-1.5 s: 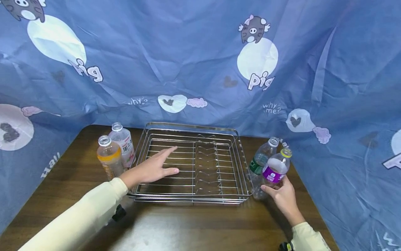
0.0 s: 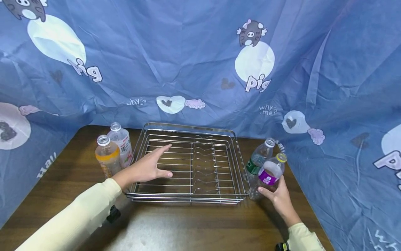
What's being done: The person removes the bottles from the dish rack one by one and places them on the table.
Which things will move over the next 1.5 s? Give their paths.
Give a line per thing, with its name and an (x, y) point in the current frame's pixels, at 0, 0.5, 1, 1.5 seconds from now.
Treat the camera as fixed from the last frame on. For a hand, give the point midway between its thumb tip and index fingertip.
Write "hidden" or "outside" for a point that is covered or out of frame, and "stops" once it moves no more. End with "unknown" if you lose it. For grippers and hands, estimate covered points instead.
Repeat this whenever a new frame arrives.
right hand: (260, 176) (266, 170) (271, 160) (273, 150)

